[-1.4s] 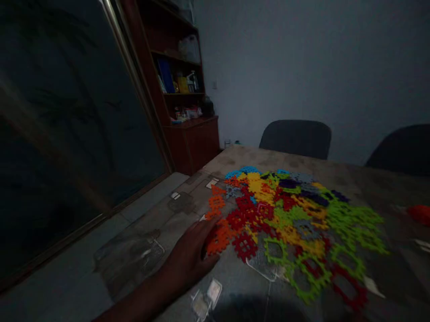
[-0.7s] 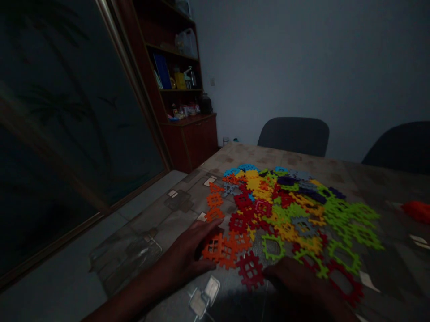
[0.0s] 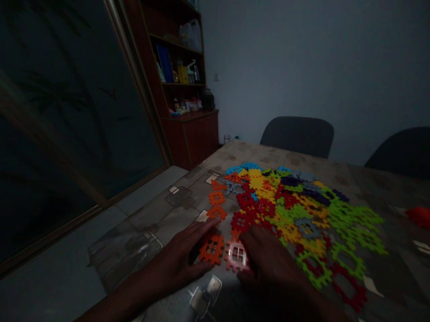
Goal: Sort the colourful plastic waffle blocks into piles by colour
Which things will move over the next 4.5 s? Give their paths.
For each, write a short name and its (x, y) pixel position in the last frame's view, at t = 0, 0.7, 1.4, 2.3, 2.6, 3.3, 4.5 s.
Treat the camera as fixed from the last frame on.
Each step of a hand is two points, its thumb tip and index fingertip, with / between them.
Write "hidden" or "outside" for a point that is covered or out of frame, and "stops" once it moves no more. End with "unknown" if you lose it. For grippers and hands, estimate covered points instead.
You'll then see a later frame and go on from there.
orange square waffle block: (212, 249) (219, 237) hidden hidden hidden hidden hidden
orange square window block: (236, 255) (258, 260) (229, 256) (224, 254) (223, 257) (225, 263) (220, 262)
small orange waffle block: (236, 236) (236, 236) hidden (245, 243) (244, 244) (244, 244) hidden
left hand: (213, 263)/(218, 220) (216, 254)/(223, 217) (213, 248)/(221, 223) (225, 288)/(233, 236) (222, 278)/(231, 235) (224, 287)/(236, 241) (207, 229)/(216, 223)
right hand: (245, 269)/(241, 249) (263, 276)/(257, 249) (242, 273)/(231, 245) (260, 244)/(264, 249) (243, 252)/(251, 238) (258, 253)/(244, 241) (225, 283)/(224, 246)

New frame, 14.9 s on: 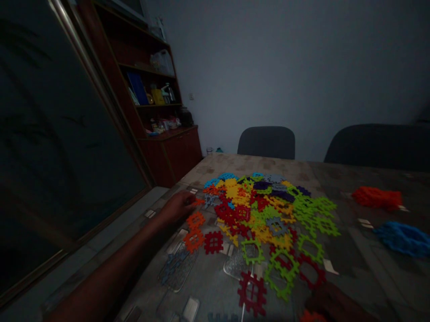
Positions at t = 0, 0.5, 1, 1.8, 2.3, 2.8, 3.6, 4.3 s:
orange pentagon waffle block: (194, 240) (194, 240) (194, 240) (197, 245) (195, 240) (200, 240) (202, 255) (198, 255)
yellow square waffle block: hidden hidden hidden hidden (280, 242) (290, 256) stops
left hand: (197, 206)/(193, 203) (195, 215)/(196, 211) (198, 224)/(201, 215) (192, 249)/(206, 235) (198, 245)/(205, 231) (202, 243)/(209, 230) (204, 265)/(217, 251) (203, 251)/(212, 247)

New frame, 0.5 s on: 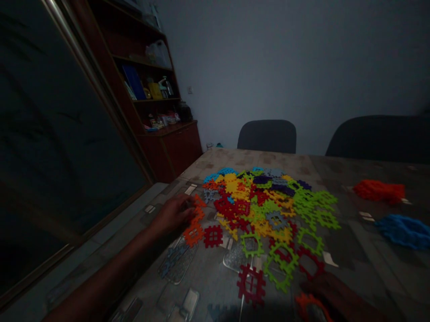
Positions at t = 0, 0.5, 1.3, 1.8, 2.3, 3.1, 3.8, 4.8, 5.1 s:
orange pentagon waffle block: (193, 234) (193, 234) (197, 239) (194, 234) (199, 233) (202, 248) (197, 248) (195, 245) (194, 246)
yellow square waffle block: hidden hidden hidden (279, 235) (289, 249) stops
left hand: (194, 209)/(195, 205) (198, 219)/(201, 210) (191, 243)/(206, 229) (197, 238)/(205, 225) (202, 237)/(209, 224) (203, 258)/(216, 245) (202, 245)/(211, 240) (199, 234)/(208, 234) (199, 233)/(208, 235)

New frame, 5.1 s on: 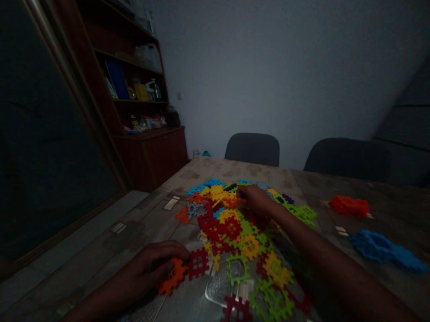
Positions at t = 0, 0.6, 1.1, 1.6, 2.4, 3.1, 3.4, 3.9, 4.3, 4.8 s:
orange pentagon waffle block: (172, 276) (180, 287) (175, 286) (174, 283) stops
orange triangle waffle block: (183, 216) (183, 216) (183, 216) (185, 218) (178, 218) outside outside outside outside outside
orange lattice waffle block: (232, 203) (251, 213) (254, 216) (255, 213) outside outside outside outside stops
left hand: (180, 259)/(190, 260) (184, 273)/(195, 270) (180, 269)/(192, 266) (189, 220)/(192, 212) (182, 218)/(183, 214) outside/(254, 295) outside/(265, 319) outside outside outside
right hand: (243, 201)/(238, 199) (255, 221)/(254, 220) (256, 224)/(256, 216) (260, 216)/(266, 214) (320, 316)/(312, 315) outside outside/(302, 320) outside outside outside

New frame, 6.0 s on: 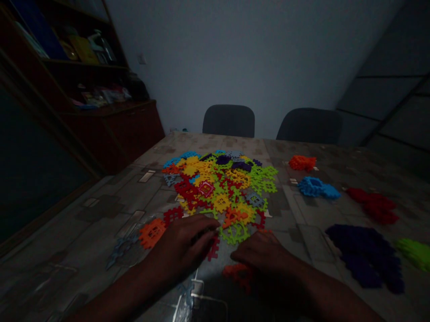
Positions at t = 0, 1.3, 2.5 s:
orange open frame block: (239, 276) (248, 274) (243, 271)
orange toothed waffle block: (235, 216) (239, 231) hidden
left hand: (213, 232)/(222, 230) (204, 226)/(214, 223) (183, 201)/(190, 198)
right hand: (247, 274)/(230, 260) (246, 229)/(237, 227) (244, 281)/(234, 256)

